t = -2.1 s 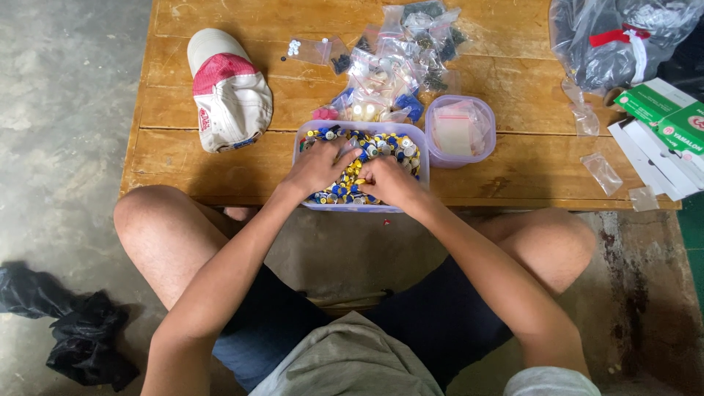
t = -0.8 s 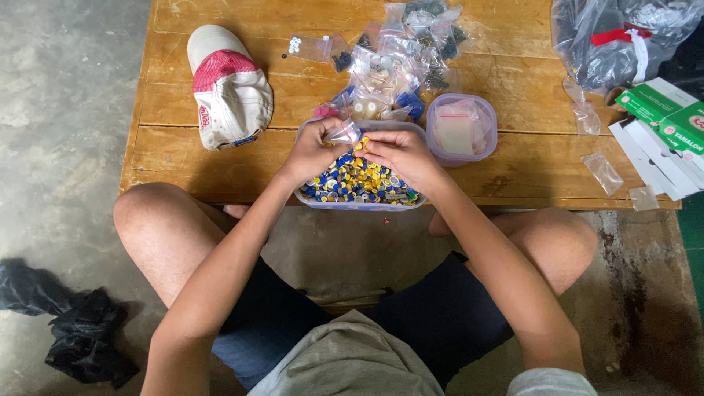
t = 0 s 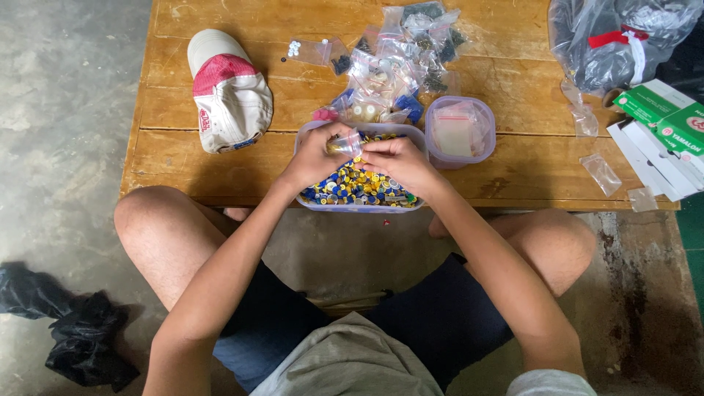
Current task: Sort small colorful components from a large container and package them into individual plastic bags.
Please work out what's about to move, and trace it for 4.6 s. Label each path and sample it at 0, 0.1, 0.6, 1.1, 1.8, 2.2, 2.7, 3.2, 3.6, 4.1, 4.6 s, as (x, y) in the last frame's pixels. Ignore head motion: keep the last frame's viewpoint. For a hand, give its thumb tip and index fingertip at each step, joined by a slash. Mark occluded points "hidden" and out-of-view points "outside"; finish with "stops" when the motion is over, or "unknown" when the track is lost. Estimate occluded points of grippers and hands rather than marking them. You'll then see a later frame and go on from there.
small clear zip bag: (345, 144) (344, 143) (342, 144) (341, 140) (341, 139) (343, 150) (345, 153) (347, 156) (347, 154) (343, 144) (326, 137)
few yellow buttons: (360, 158) (358, 158) (358, 158) (359, 149) (360, 145) (365, 138) (358, 146) (361, 150) (346, 157) hidden hidden
left hand: (356, 151)/(357, 135) (357, 151)/(355, 138) (357, 153)/(354, 149) (357, 145)/(355, 145) (354, 143)/(355, 139) (355, 159)/(352, 152) (362, 162)/(350, 159) (359, 167)/(349, 162) (361, 165)/(348, 161) (363, 149)/(358, 149) (338, 138)/(338, 133)
right hand: (361, 158)/(356, 146) (361, 157)/(358, 146) (360, 159)/(354, 145) (362, 152)/(357, 140) (365, 149)/(361, 139) (371, 140)/(366, 128) (368, 144)/(352, 135) (368, 155)/(354, 132) (371, 151)/(355, 122) (374, 140)/(363, 113) (393, 171)/(397, 158)

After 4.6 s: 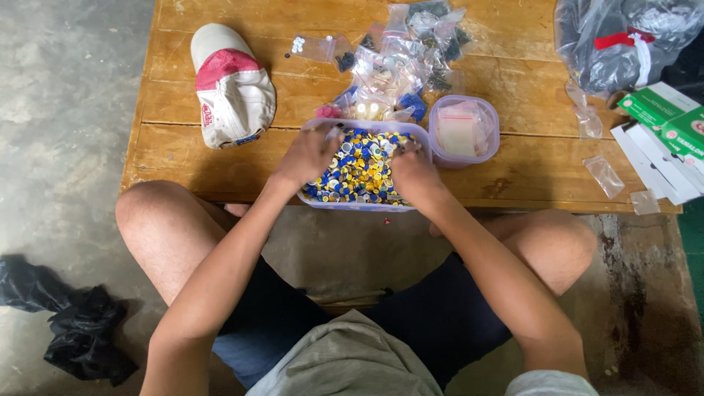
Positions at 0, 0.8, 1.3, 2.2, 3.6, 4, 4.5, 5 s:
small clear zip bag: (331, 134) (336, 137) (344, 159) (343, 156) (349, 157) (351, 148) (357, 143) (342, 135)
left hand: (344, 136)/(342, 130) (345, 133)/(339, 139) (348, 168)/(350, 165) (341, 162)/(345, 156) (372, 167)/(365, 158) (370, 163)/(365, 148) (365, 164)/(358, 147) (350, 147)/(341, 136)
right hand: (397, 169)/(400, 157) (378, 149)/(362, 143) (370, 172)/(365, 171) (360, 172)/(356, 166) (359, 149)/(355, 145) (363, 143)/(364, 145) (357, 149)/(357, 149) (361, 197)/(357, 191)

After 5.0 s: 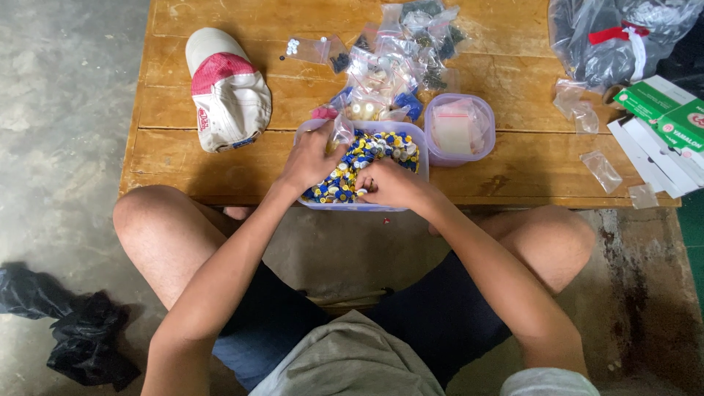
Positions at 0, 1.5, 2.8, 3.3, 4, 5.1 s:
small clear zip bag: (341, 133) (357, 148) (342, 161) (343, 165) (345, 164) (341, 151)
left hand: (349, 146)/(340, 135) (365, 167)/(359, 145) (338, 172)/(345, 156) (339, 177)/(344, 160) (347, 177)/(351, 163) (350, 161)/(348, 158)
right hand: (360, 196)/(356, 189) (373, 152)/(378, 143) (385, 158)/(386, 163) (360, 179)/(356, 168) (358, 172)/(354, 175) (373, 164)/(370, 159)

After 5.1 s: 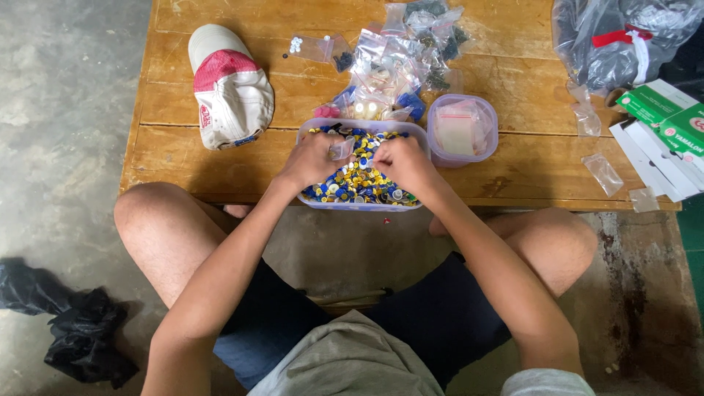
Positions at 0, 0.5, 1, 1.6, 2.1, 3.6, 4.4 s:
small clear zip bag: (341, 150) (343, 158) (347, 158) (347, 157) (348, 161) (312, 151) (339, 197)
left hand: (351, 160)/(348, 157) (341, 168)/(348, 156) (354, 170)/(352, 157) (358, 169)/(353, 161) (372, 173)/(350, 176) (310, 148)/(321, 159) (326, 177)/(356, 190)
right hand: (373, 164)/(370, 159) (385, 170)/(386, 169) (382, 169)/(381, 164) (378, 160)/(376, 157) (358, 156)/(352, 153) (386, 162)/(385, 159) (376, 179)/(379, 164)

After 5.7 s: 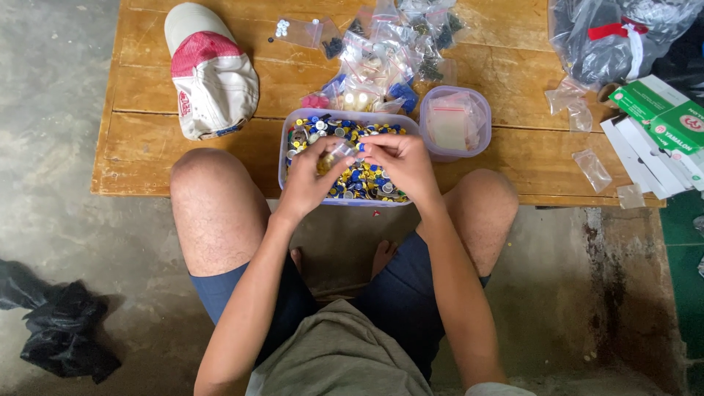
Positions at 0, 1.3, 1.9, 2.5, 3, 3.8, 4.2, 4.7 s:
small clear zip bag: (337, 155) (321, 139) (324, 144) (332, 153) (321, 147) (305, 140) (309, 140) (319, 150)
left hand: (354, 158)/(347, 143) (316, 135)/(327, 127) (321, 138)/(332, 132) (352, 153)/(353, 141) (310, 132)/(331, 134) (311, 133)/(315, 131) (311, 134)/(313, 133) (340, 147)/(333, 140)
right hand: (368, 149)/(360, 138) (346, 169)/(343, 160) (357, 144)/(352, 138) (354, 146)/(353, 135) (359, 138)/(352, 136) (350, 159)/(344, 156) (334, 172)/(334, 161) (361, 153)/(353, 148)

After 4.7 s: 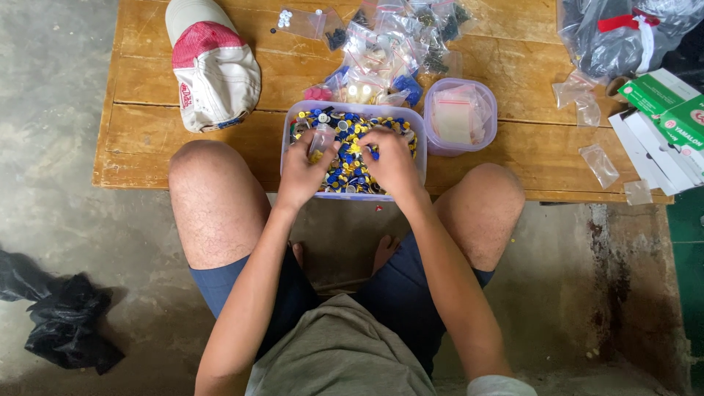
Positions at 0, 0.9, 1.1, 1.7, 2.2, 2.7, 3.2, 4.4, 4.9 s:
yellow button: hidden hidden hidden hidden hidden hidden hidden (345, 159) (346, 142)
left hand: (342, 141)/(335, 134) (345, 148)/(342, 136) (344, 147)/(343, 135) (331, 133)/(343, 134) (340, 138)/(343, 128) (305, 120)/(319, 115) (312, 122)/(311, 109) (326, 133)/(320, 116) (345, 152)/(339, 136)
right hand: (363, 148)/(356, 142) (351, 145)/(345, 135) (347, 145)/(340, 136) (358, 130)/(361, 121) (352, 134)/(350, 126) (345, 168)/(342, 162) (344, 169)/(341, 161) (348, 158)/(343, 152) (352, 144)/(346, 136)

